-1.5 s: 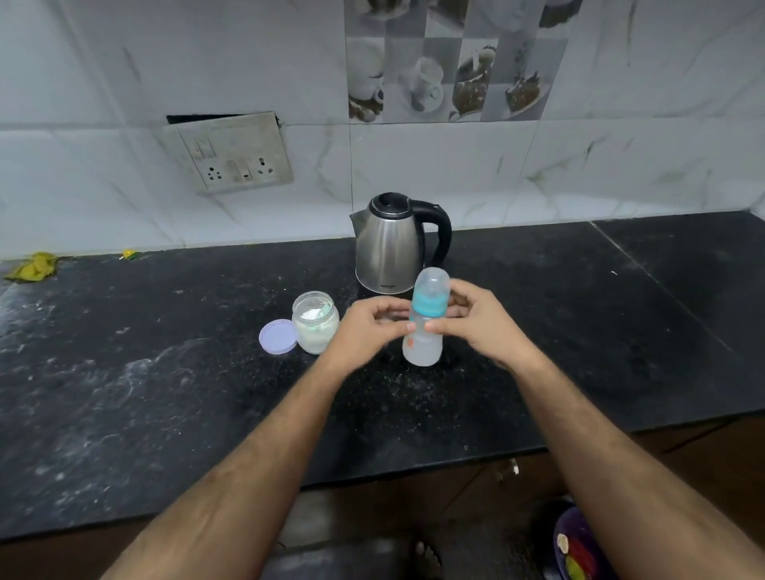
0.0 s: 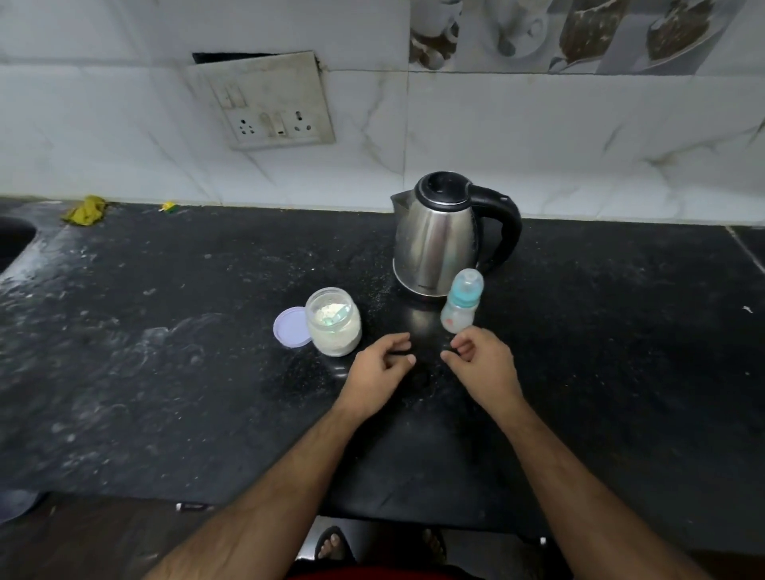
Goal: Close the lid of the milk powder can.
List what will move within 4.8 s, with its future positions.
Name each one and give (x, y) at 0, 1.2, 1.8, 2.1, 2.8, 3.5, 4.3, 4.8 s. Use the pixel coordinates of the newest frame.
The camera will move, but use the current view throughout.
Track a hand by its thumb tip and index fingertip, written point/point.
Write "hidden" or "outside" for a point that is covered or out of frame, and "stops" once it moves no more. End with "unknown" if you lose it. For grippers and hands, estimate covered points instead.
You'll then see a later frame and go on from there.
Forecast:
clear milk powder jar: (333, 323) (342, 297) (369, 300) (369, 304) (368, 289) (360, 289) (348, 283) (353, 285)
lavender jar lid: (294, 326) hidden (301, 324) (307, 286) (356, 231) (357, 238) (355, 227) (347, 225)
left hand: (412, 360)/(409, 337) (330, 314)/(325, 285) (309, 345)/(301, 298) (318, 278)/(310, 266) (345, 237)/(370, 212) (383, 229)/(397, 226) (352, 219)/(363, 204) (374, 240)/(377, 215)
right hand: (444, 357)/(454, 349) (324, 342)/(360, 286) (341, 334)/(382, 287) (342, 336)/(382, 290) (340, 322)/(387, 271) (331, 310)/(361, 270) (317, 314)/(345, 268) (317, 317)/(368, 260)

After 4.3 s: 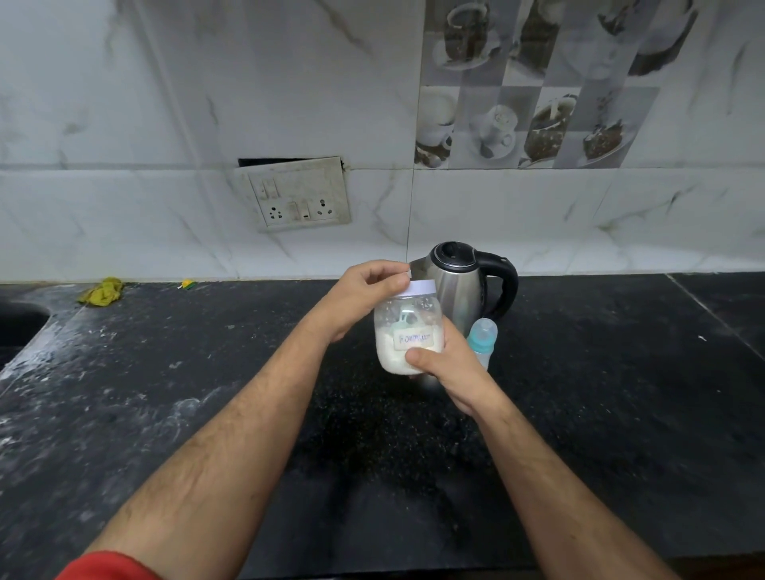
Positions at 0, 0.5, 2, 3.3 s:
clear milk powder jar: (409, 331) (409, 334) (415, 359) (417, 352)
lavender jar lid: (410, 286) (410, 284) (415, 321) (417, 332)
left hand: (406, 280)/(411, 269) (434, 293)/(425, 276) (391, 340)/(404, 330) (402, 347)/(398, 325)
right hand: (391, 357)/(400, 320) (387, 362)/(415, 313) (400, 381)/(417, 330) (409, 368)/(433, 333)

